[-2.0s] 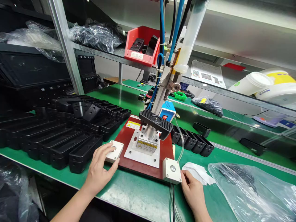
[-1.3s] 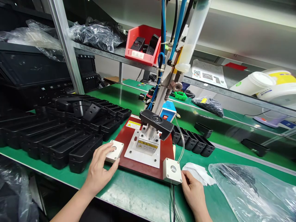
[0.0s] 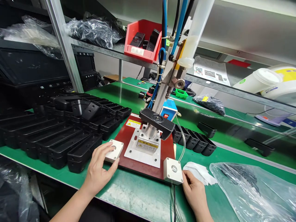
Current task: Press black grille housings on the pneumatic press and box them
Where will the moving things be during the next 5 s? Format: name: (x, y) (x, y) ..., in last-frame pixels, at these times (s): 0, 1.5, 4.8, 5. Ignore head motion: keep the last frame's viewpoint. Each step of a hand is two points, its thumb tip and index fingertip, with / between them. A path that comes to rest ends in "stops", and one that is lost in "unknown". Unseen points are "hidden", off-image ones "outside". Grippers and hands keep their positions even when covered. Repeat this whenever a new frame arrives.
left hand: (115, 157)/(115, 148) (115, 157)/(115, 148) (137, 212)/(137, 201) outside/(151, 196)

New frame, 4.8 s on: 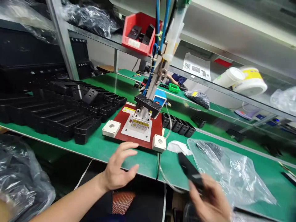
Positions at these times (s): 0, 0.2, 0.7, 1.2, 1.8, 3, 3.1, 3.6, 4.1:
black grille housing: (148, 104) (148, 104) (148, 104) (148, 104) (150, 100) (147, 101) (150, 101) (156, 111) (156, 133)
black plastic housing shell: hidden (150, 156) (132, 158) (136, 148) (150, 102) (148, 102) (150, 102) (158, 113) (159, 134)
left hand: (132, 158)/(133, 148) (142, 167)/(142, 147) (137, 165)/(132, 141) (129, 137)/(130, 132) (144, 85)/(147, 91) (142, 88)/(146, 93) (143, 90)/(146, 92) (152, 97)/(152, 102) (169, 132)/(163, 129)

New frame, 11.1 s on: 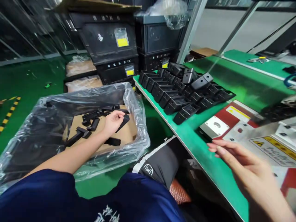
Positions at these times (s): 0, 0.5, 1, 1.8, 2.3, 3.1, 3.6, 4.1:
black grille housing: (122, 121) (157, 150) (207, 166) outside outside outside outside outside
left hand: (125, 116)/(123, 116) (162, 137)/(161, 132) (211, 182)/(211, 159) outside outside outside (232, 148)/(239, 150) (228, 147)/(236, 149)
right hand: (220, 152)/(215, 146) (157, 138)/(159, 129) (218, 190)/(234, 158) unknown

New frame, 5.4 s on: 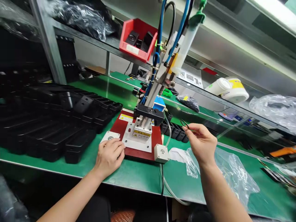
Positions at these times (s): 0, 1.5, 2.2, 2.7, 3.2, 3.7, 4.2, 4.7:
left hand: (121, 149)/(126, 147) (115, 144)/(114, 138) stops
right hand: (185, 127)/(186, 128) (159, 160)/(162, 151) (174, 154)/(170, 156) (165, 156)/(162, 158) stops

